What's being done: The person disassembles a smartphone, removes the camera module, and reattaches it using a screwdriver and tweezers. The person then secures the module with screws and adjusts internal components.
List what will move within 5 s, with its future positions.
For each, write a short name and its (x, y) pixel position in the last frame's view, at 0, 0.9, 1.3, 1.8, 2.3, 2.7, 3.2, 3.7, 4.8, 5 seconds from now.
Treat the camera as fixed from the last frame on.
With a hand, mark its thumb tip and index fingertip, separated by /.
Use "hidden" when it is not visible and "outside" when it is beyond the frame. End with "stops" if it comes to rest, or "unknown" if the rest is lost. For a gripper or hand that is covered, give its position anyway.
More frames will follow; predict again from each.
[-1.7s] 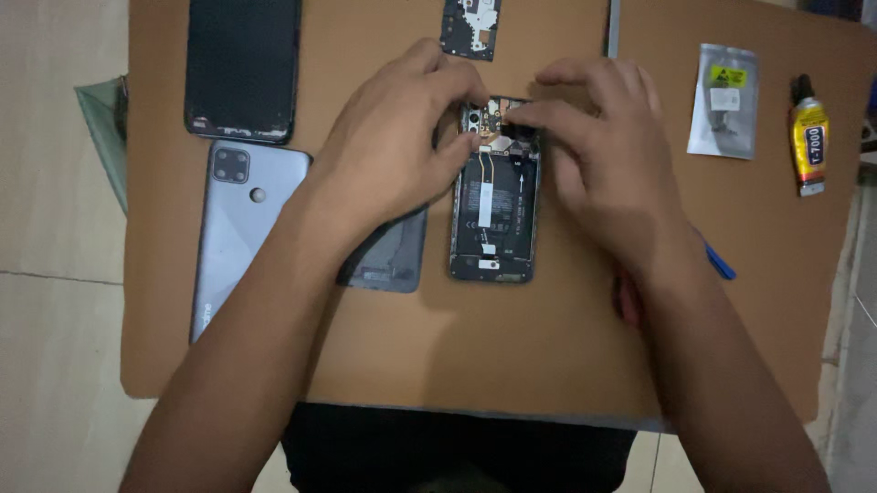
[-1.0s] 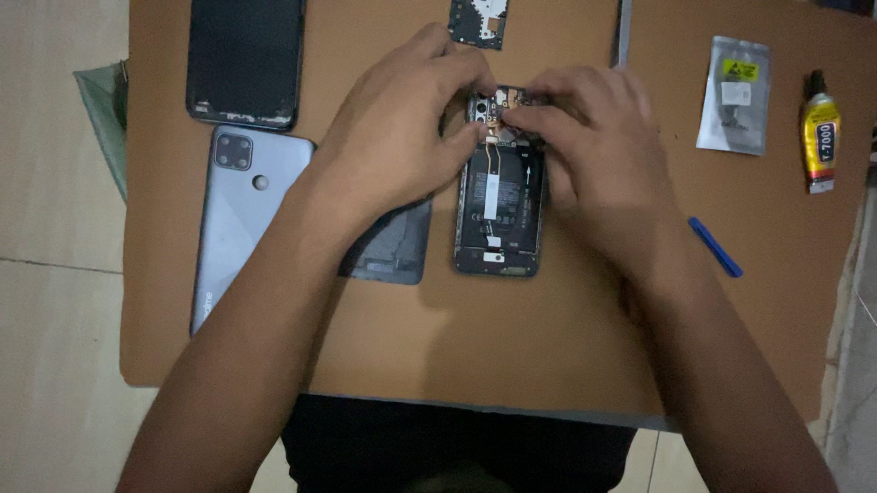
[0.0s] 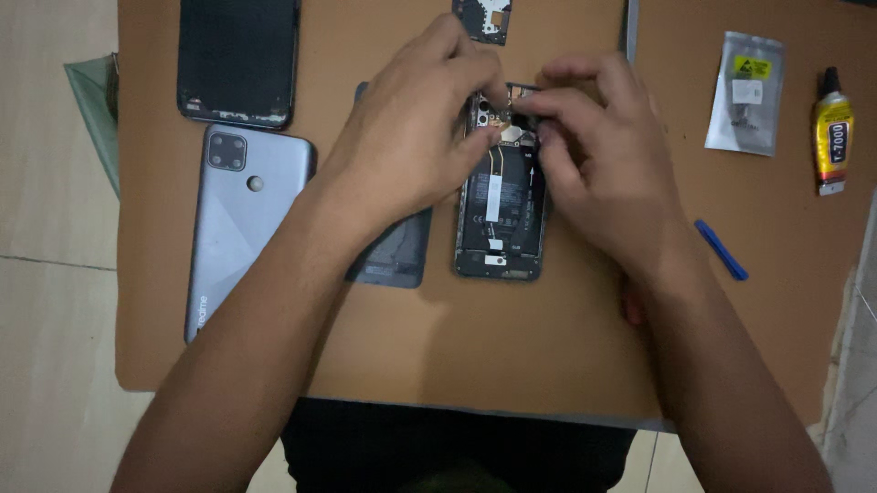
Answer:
left hand: (497, 136)/(493, 98) (497, 131)/(507, 94) (492, 126)/(502, 104) (489, 132)/(496, 113) (487, 130)/(487, 108) (490, 133)/(493, 120) (489, 126)/(489, 97) (467, 86)/(482, 69) (506, 132)/(510, 116) (512, 152)/(540, 119)
right hand: (549, 130)/(522, 103) (556, 153)/(525, 135) (555, 161)/(514, 138) (572, 146)/(537, 135) (579, 148)/(544, 129) (567, 143)/(524, 125) (545, 139)/(522, 119) (551, 156)/(523, 133) (758, 46)/(729, 20) (749, 83)/(725, 61)

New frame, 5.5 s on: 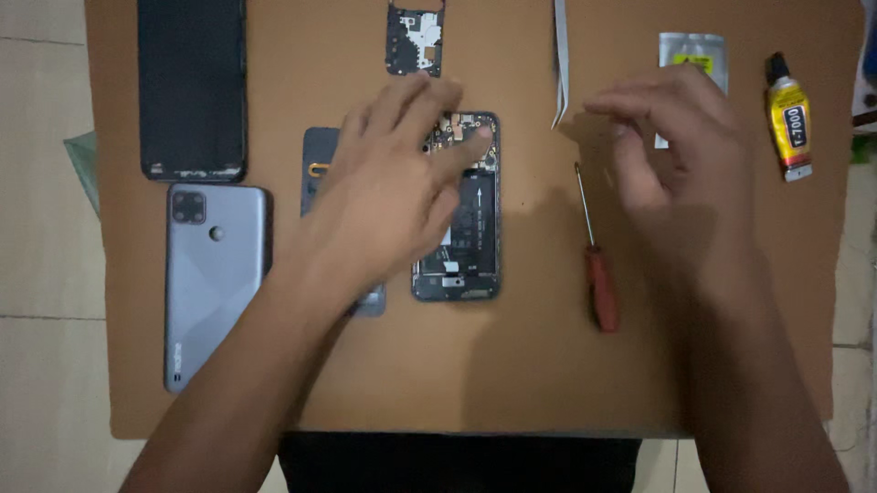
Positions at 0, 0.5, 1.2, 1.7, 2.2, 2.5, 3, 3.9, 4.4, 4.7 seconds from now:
left hand: (444, 188)/(479, 140) (456, 208)/(489, 152) (454, 202)/(488, 148) (462, 187)/(489, 118) (458, 178)/(481, 119) (455, 178)/(480, 120) (448, 155)/outside (425, 111)/(426, 58) (411, 120)/(435, 80) (410, 125)/(431, 77)
right hand: (624, 129)/(600, 109) (601, 133)/(586, 113) (579, 139)/(563, 124) (543, 160)/(536, 143) (541, 167)/(529, 139) (534, 173)/(527, 147) (571, 125)/(558, 107) (551, 160)/(532, 141) (521, 177)/(509, 142) (519, 190)/(513, 155)

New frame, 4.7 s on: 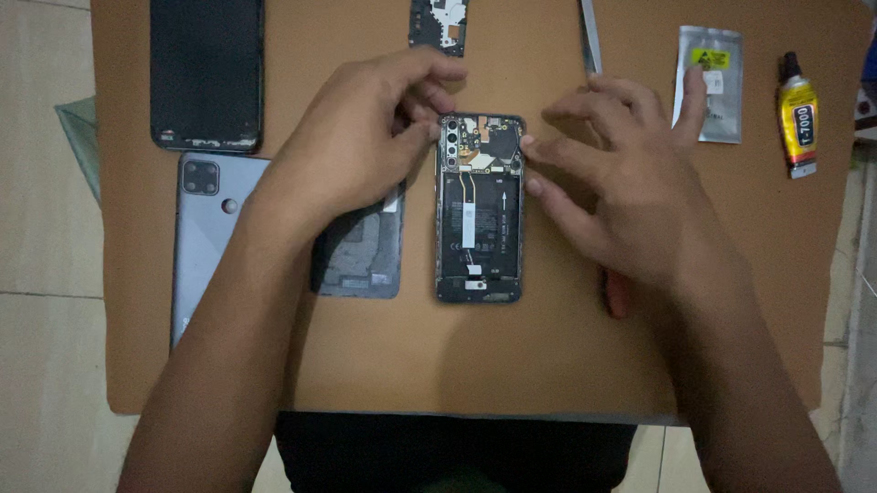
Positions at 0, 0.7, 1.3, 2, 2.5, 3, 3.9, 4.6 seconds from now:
left hand: (431, 117)/(455, 69) (439, 136)/(455, 77) (437, 141)/(457, 91) (439, 133)/(456, 82) (430, 129)/(454, 85) (426, 131)/(452, 84) (427, 126)/(458, 78) (462, 103)/(461, 108)
right hand: (536, 186)/(532, 152) (536, 178)/(524, 145) (550, 171)/(533, 132) (523, 122)/(540, 126) (527, 121)/(541, 113) (530, 114)/(541, 109) (520, 109)/(530, 110) (436, 274)/(528, 144)

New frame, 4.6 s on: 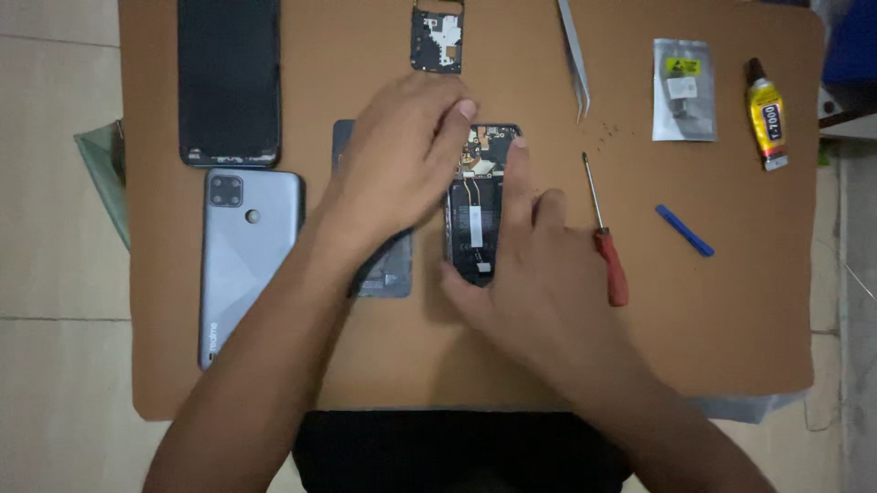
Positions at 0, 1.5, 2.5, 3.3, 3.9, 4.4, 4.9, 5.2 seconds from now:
opened smartphone with exposed battery and circuit board: (484, 205) (487, 176) (474, 179) (471, 185) (471, 189) (479, 191) (485, 238) (480, 253)
left hand: (467, 106)/(465, 112) (520, 158)/(524, 108) (495, 123)/(505, 117) (493, 128)/(499, 121) (486, 130)/(488, 116) (497, 139)/(503, 122) (510, 186)/(509, 159) (504, 204)/(500, 181)
right hand: (447, 268)/(529, 142) (548, 87)/(543, 79) (530, 94)/(519, 83) (533, 111)/(521, 89) (526, 113)/(514, 87) (541, 103)/(532, 91) (551, 161)/(538, 135) (542, 173)/(530, 162)

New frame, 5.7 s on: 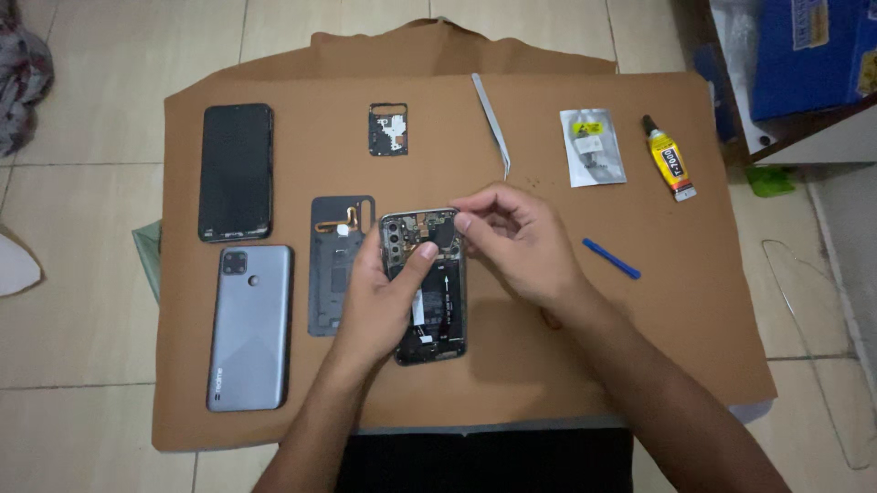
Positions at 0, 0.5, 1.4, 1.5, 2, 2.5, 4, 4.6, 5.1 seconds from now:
opened smartphone with exposed battery and circuit board: (425, 285) (423, 280) (429, 296) (429, 300) (429, 307) (430, 303) (439, 241) (446, 245) (440, 241)
left hand: (431, 246)/(428, 226) (430, 241)/(427, 223) (438, 257)/(438, 238) (443, 260)/(443, 242) (447, 267)/(447, 250) (443, 265)/(443, 250) (408, 246)/(425, 231) (417, 254)/(432, 237) (413, 254)/(426, 236)
right hand: (461, 221)/(455, 212) (476, 204)/(474, 191) (463, 219)/(466, 219) (462, 222)/(469, 225) (459, 230)/(458, 235) (471, 231)/(456, 230) (478, 214)/(474, 171) (483, 199)/(479, 171) (475, 215)/(471, 167)

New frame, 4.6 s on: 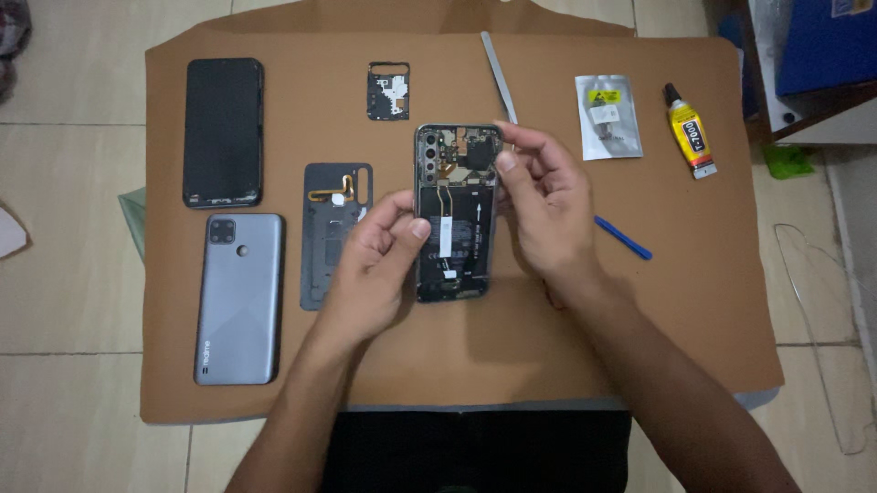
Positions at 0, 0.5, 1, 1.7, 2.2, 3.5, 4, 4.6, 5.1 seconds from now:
opened smartphone with exposed battery and circuit board: (456, 212) (450, 207) (457, 217) (453, 213) (455, 216) (456, 216) (448, 216) (441, 207) (437, 201)
left hand: (424, 222)/(441, 203) (419, 222)/(434, 201) (427, 226)/(442, 204) (430, 232)/(441, 205) (433, 233)/(444, 206) (432, 240)/(443, 211) (424, 231)/(431, 201) (413, 221)/(422, 194) (408, 217)/(417, 192)
right hand: (501, 162)/(496, 128) (491, 180)/(489, 123) (511, 154)/(492, 132) (497, 173)/(489, 134) (496, 174)/(487, 142) (496, 175)/(485, 143) (488, 186)/(486, 191) (487, 179)/(481, 182) (481, 205)/(473, 178)

